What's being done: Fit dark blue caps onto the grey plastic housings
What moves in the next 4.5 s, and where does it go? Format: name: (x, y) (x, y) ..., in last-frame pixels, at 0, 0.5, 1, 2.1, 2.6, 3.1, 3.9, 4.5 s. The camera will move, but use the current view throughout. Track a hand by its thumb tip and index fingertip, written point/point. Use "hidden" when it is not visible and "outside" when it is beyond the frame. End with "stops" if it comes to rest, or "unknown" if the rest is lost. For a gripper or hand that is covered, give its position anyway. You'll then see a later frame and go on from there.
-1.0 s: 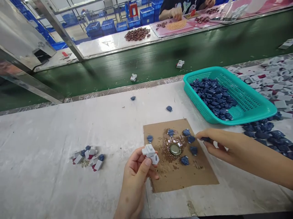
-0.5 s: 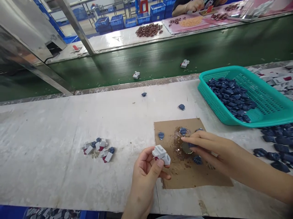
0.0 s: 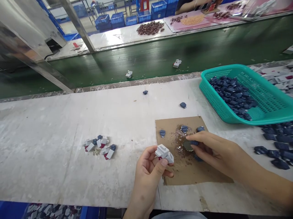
grey plastic housing: (164, 153) (165, 156) (173, 164) (124, 148) stops
dark blue cap: (194, 143) (187, 146) (192, 164) (130, 149) stops
grey plastic housing: (129, 74) (129, 74) (129, 74) (129, 74) (107, 55) (166, 155) (168, 165) (156, 180)
dark blue cap: hidden hidden hidden hidden hidden (249, 153) (185, 158) (166, 178)
left hand: (170, 154)/(162, 149) (173, 158)/(164, 154) (183, 170)/(171, 168) (80, 81)/(75, 74) (100, 77)/(97, 78) (159, 150)/(152, 139) (178, 172)/(165, 169) (166, 186)/(152, 182)
right hand: (195, 144)/(187, 143) (191, 145)/(190, 150) (188, 172)/(199, 169) (153, 152)/(146, 147) unknown

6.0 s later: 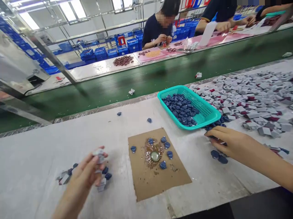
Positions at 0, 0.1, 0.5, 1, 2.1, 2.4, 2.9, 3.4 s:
grey plastic housing: (99, 156) (103, 163) (125, 160) (114, 175) (121, 188) (124, 193) (123, 199) (112, 203)
dark blue cap: hidden (209, 140) (168, 159) (158, 154) (147, 175) (143, 184) (140, 195) (126, 202)
left hand: (98, 151)/(97, 147) (106, 160)/(106, 154) (124, 160)/(126, 151) (109, 175)/(112, 164) (122, 192)/(119, 181) (129, 200)/(121, 188) (131, 209)/(121, 197) (113, 202)/(121, 191)

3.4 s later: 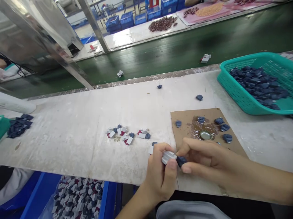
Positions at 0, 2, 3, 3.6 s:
grey plastic housing: (169, 158) (137, 122) stops
dark blue cap: (181, 161) (134, 119) stops
grey plastic housing: (120, 74) (175, 123) (203, 140) (201, 148)
dark blue cap: hidden hidden (215, 144) (213, 154)
left hand: (175, 157)/(177, 151) (184, 129)/(168, 122) (218, 151)/(194, 146) (209, 158)/(202, 152)

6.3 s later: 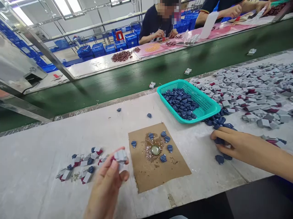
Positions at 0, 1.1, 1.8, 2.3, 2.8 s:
grey plastic housing: (120, 157) (129, 164) (127, 162) (129, 169) (136, 169)
dark blue cap: (219, 141) (152, 145) (145, 153) (139, 166) (148, 169)
left hand: (121, 156)/(122, 150) (137, 165)/(137, 166) (133, 162)/(132, 162) (139, 170)/(137, 170) (140, 172)/(144, 167)
right hand: (218, 142)/(215, 143) (157, 146)/(148, 146) (142, 154)/(146, 156) (134, 170)/(148, 171) (129, 138)/(126, 153)

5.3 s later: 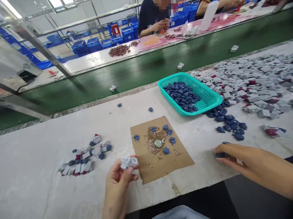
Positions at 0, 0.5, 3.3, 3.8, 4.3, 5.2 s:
grey plastic housing: (129, 162) (139, 167) hidden hidden hidden hidden
grey plastic housing: (113, 88) (113, 88) (91, 134) (141, 162) (144, 163) (146, 162)
dark blue cap: hidden hidden (210, 130) (163, 142) (154, 146) (150, 161)
left hand: (136, 163)/(130, 161) (141, 171)/(139, 171) (101, 131)/(99, 133) (139, 165)/(144, 164) (142, 165)/(139, 167) (145, 163)/(142, 169)

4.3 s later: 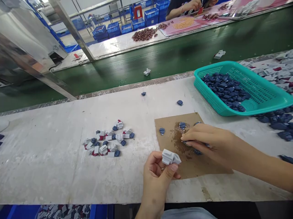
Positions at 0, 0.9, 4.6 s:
grey plastic housing: (171, 158) (177, 156) (134, 152)
dark blue cap: (187, 142) (185, 158) (139, 153)
grey plastic housing: (147, 72) (147, 72) (158, 156)
left hand: (180, 161)/(171, 162) (185, 160)/(175, 164) (163, 158)/(160, 151)
right hand: (189, 141)/(183, 146) (186, 159)/(188, 165) (196, 141)/(186, 139)

